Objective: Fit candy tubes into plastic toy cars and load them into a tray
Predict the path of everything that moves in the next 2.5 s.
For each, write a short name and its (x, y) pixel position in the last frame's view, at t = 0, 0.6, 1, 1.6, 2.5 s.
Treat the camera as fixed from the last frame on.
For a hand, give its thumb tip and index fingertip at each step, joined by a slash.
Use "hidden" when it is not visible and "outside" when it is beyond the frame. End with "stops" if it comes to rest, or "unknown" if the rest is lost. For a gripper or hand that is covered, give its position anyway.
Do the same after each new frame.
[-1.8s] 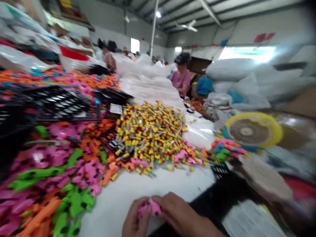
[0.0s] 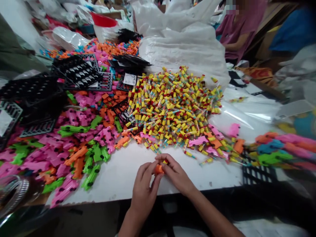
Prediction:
orange toy car: (159, 169) (161, 171) (162, 169) (160, 171) (210, 127)
yellow-capped candy tube: (164, 162) (168, 168) (168, 170) (165, 172) hidden
left hand: (157, 174)/(157, 162) (160, 172)/(162, 167) (160, 171)/(162, 166) (159, 171)/(162, 167) (129, 142)/(125, 136)
right hand: (161, 162)/(157, 157) (171, 172)/(163, 163) (170, 174)/(162, 164) (165, 178)/(162, 171) (202, 152)/(202, 145)

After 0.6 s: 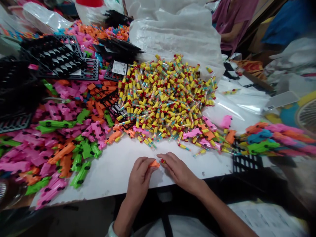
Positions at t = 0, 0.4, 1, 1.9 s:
orange toy car: (155, 165) (156, 163) (154, 164) (204, 119)
left hand: (153, 166)/(155, 161) (154, 165)/(156, 160) (152, 165)/(156, 161) (120, 137)/(117, 131)
right hand: (165, 165)/(157, 157) (164, 168)/(156, 158) (159, 171)/(155, 165) (195, 144)/(195, 138)

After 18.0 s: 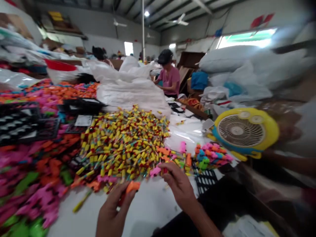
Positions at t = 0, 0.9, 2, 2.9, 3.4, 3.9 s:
orange toy car: hidden (141, 209) (150, 201) (165, 157) stops
yellow-capped candy tube: (164, 170) (144, 206) hidden hidden hidden hidden
right hand: (162, 180)/(156, 172) (150, 204)/(140, 202) (147, 205)/(152, 202) (108, 211)/(114, 195) (278, 154)/outside (183, 177)/(183, 159)

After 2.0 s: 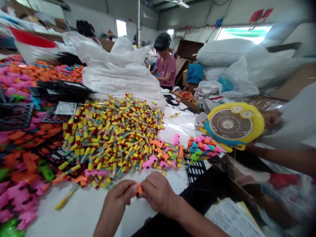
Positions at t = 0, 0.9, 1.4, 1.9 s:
orange toy car: (139, 190) (155, 147) stops
left hand: (136, 185)/(136, 193) (89, 205)/(88, 198) unknown
right hand: (136, 195)/(141, 191) (94, 202)/(100, 186) (276, 145)/outside (175, 168)/(176, 150)

